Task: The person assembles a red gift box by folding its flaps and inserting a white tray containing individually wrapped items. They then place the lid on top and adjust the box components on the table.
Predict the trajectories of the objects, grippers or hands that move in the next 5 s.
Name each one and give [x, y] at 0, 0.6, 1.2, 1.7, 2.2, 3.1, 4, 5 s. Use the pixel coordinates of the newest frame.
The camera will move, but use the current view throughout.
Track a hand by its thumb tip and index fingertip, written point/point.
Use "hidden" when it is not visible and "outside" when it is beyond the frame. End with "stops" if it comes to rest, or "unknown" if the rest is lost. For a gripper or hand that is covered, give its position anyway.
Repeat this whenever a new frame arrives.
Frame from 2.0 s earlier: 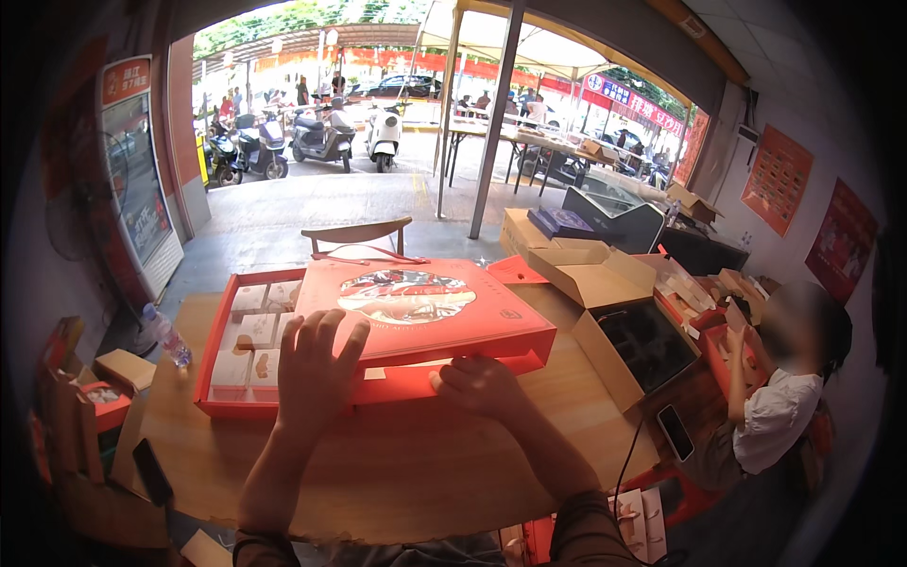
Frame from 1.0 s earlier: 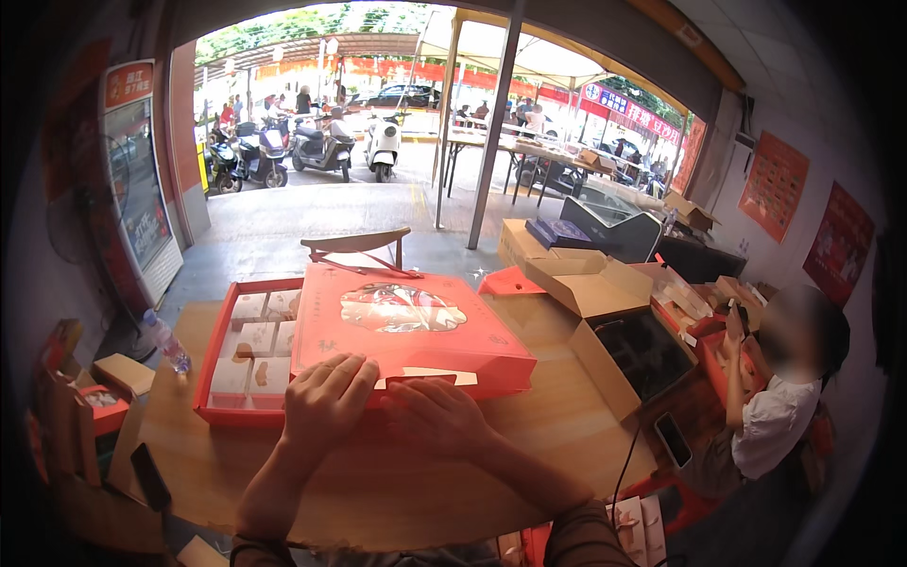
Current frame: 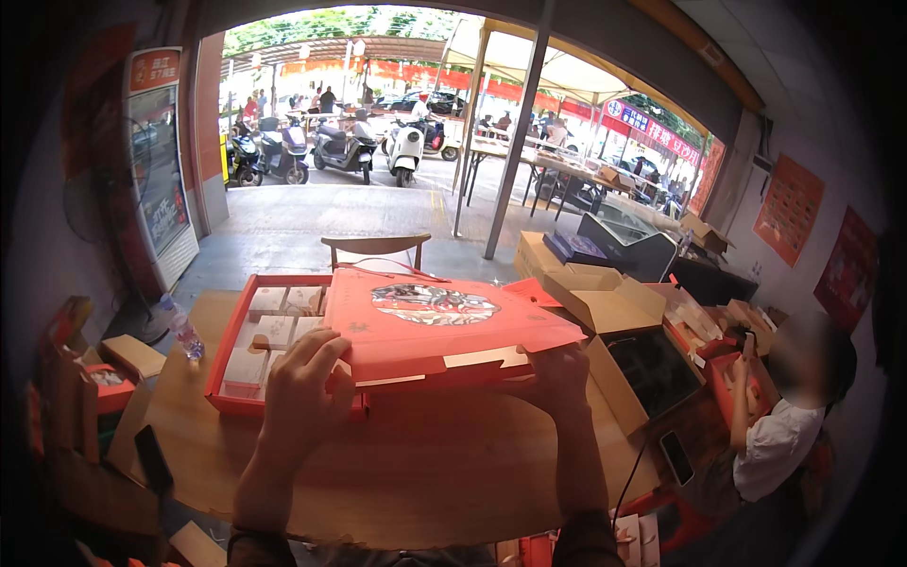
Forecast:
red gift box sleeve with window and handles: [439, 320] [449, 313] [445, 312] [460, 320] [462, 329] [454, 328] [464, 344] [660, 312]
left hand: [337, 370]/[342, 343] [348, 375]/[333, 332] [339, 379]/[330, 328] [369, 391]/[371, 364] [384, 399]/[399, 386] [391, 426]/[402, 394] [371, 374]/[392, 358] [360, 395]/[367, 364]
right hand: [513, 360]/[523, 347] [547, 335]/[563, 342] [538, 337]/[567, 319] [550, 329]/[578, 319] [545, 339]/[557, 332] [511, 358]/[502, 344] [529, 357]/[521, 342] [695, 370]/[695, 353]

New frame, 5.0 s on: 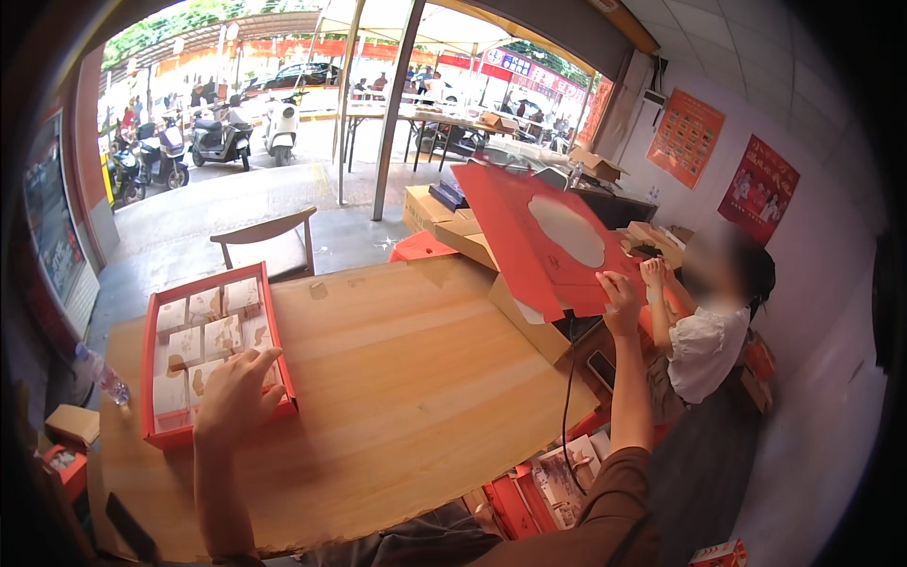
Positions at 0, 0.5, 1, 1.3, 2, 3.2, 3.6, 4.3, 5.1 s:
red gift box sleeve with window and handles: [556, 241] [565, 293] stops
red cardboard box base with white interior: [217, 352] [220, 354] [209, 357] [200, 360] [213, 351] [216, 351] [215, 352] [220, 355] [232, 372]
left hand: [276, 390]/[274, 356] [279, 397]/[271, 358] [288, 402]/[281, 363] [295, 410]/[287, 378] [303, 393]/[302, 383] [258, 394]/[252, 355] [259, 394]/[258, 355] [258, 380]/[250, 347] [272, 381]/[260, 337]
right hand: [603, 291]/[600, 274] [627, 331]/[620, 318] [501, 325]/[514, 286] [355, 334]/[355, 295] [323, 361]/[326, 323] [300, 376]/[292, 345] [307, 373]/[295, 348] [313, 356]/[308, 346] [294, 344]/[287, 318]

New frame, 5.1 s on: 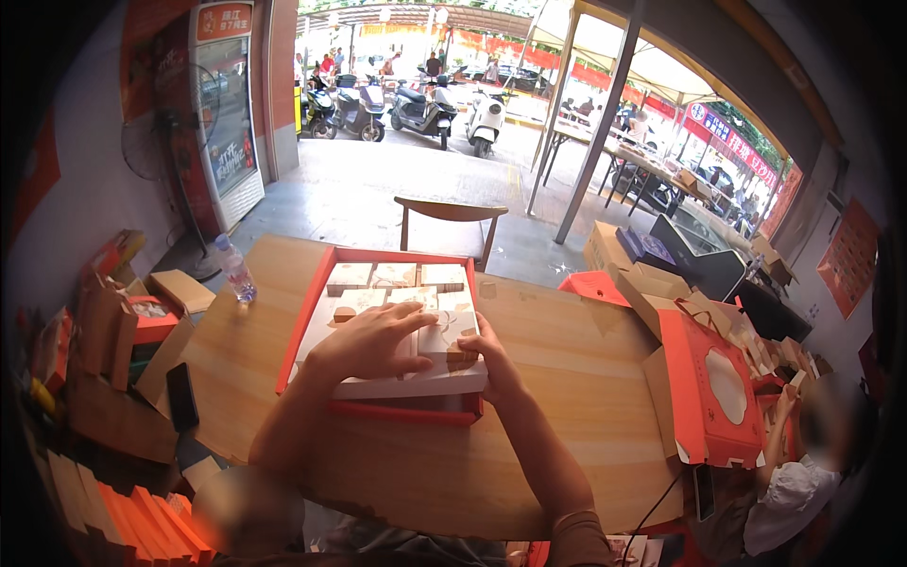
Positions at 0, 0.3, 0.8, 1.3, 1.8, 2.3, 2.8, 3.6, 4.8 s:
red cardboard box base with white interior: [390, 335] [390, 335] [390, 335] [389, 332] [385, 315] [392, 307] [396, 305] [421, 334] [432, 376]
white insert tray of small patterned boxes: [400, 315] [428, 309] [555, 349] [576, 375] [568, 364] [567, 364] [585, 347] [593, 351] [593, 351]
left hand: [426, 364]/[433, 318] [413, 352]/[403, 294] [387, 323]/[390, 297] [415, 413]/[415, 406] [390, 387]/[399, 386] [415, 382]/[421, 373] [394, 376]/[399, 371] [358, 327]/[354, 305] [400, 469]/[378, 440]
right hand: [461, 338]/[462, 309] [486, 334]/[495, 297] [644, 407]/[634, 372] [647, 428]/[638, 403] [628, 413]/[635, 386] [546, 431]/[571, 398] [549, 416]/[553, 397] [444, 409]/[453, 406] [508, 368]/[502, 355]

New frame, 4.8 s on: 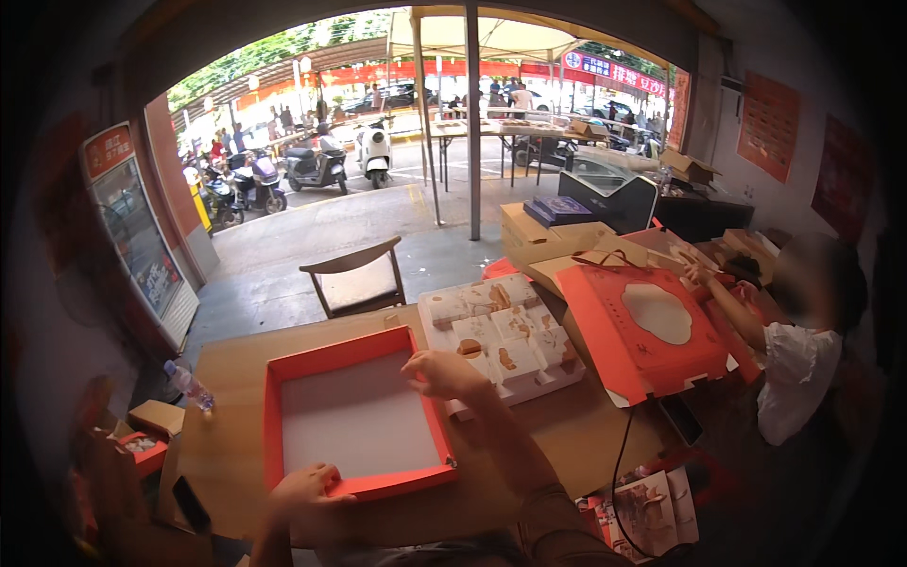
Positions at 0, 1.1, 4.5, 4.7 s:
red cardboard box base with white interior: [356, 415] [355, 434] [356, 461] [358, 456]
left hand: [355, 500]/[336, 483] [363, 513]/[349, 505] [320, 362]/[308, 369] [324, 364]/[315, 368]
right hand: [412, 385]/[404, 375] [453, 461]/[446, 439] [405, 423]/[398, 388] [410, 501]/[409, 479]

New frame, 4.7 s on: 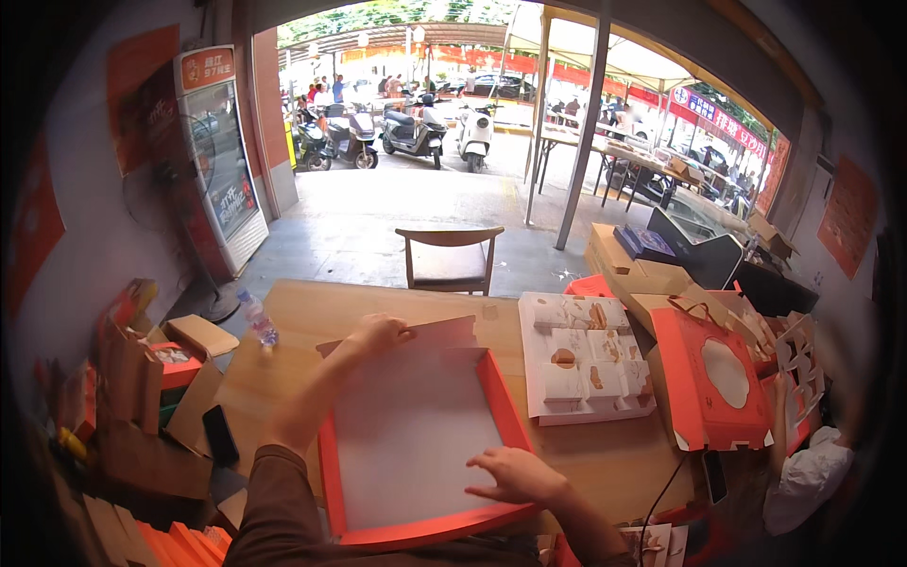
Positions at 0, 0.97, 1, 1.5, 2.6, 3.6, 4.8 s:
red cardboard box base with white interior: [418, 432] [420, 440] [421, 443] [425, 427] [430, 382] [430, 391] [430, 393]
left hand: [414, 335]/[400, 336] [420, 338]/[426, 306] [422, 339]/[432, 307] [457, 517]/[440, 505] [442, 512]/[450, 489] [321, 385]/[326, 361] [308, 408]/[303, 388]
right hand: [470, 491]/[473, 469] [521, 444]/[515, 421] [521, 440]/[514, 415] [514, 423]/[498, 390] [459, 500]/[454, 479] [477, 529]/[468, 509] [510, 418]/[522, 378]

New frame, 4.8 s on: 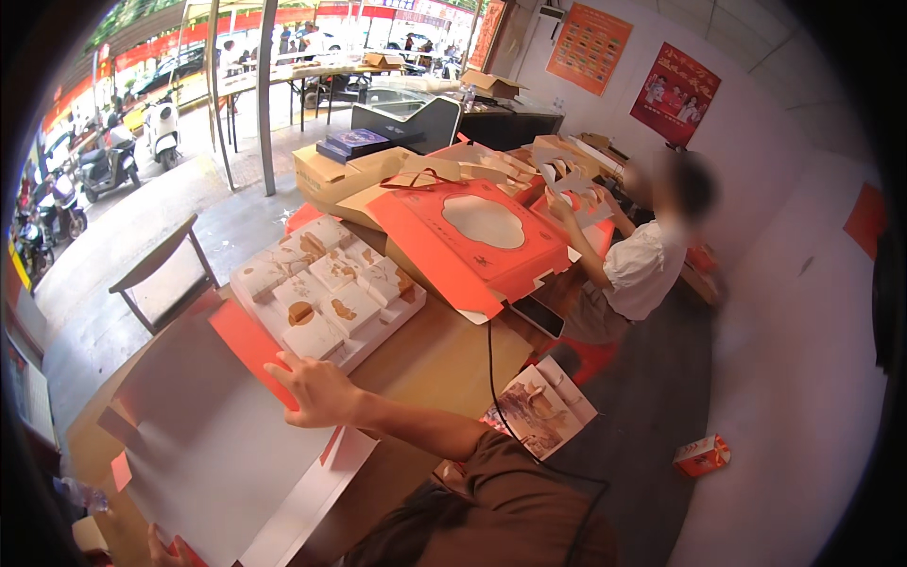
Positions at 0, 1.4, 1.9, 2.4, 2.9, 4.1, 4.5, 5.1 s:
left hand: [173, 534]/[154, 521] [168, 542]/[161, 534] [171, 547]/[162, 538] outside outside/[147, 566] outside outside outside/[200, 564]
right hand: [294, 409]/[273, 364] [350, 370]/[325, 344] [360, 371]/[326, 340] [346, 366]/[322, 336] [342, 363]/[321, 340] [335, 365]/[317, 346] [340, 391]/[327, 362] [322, 381]/[303, 348]

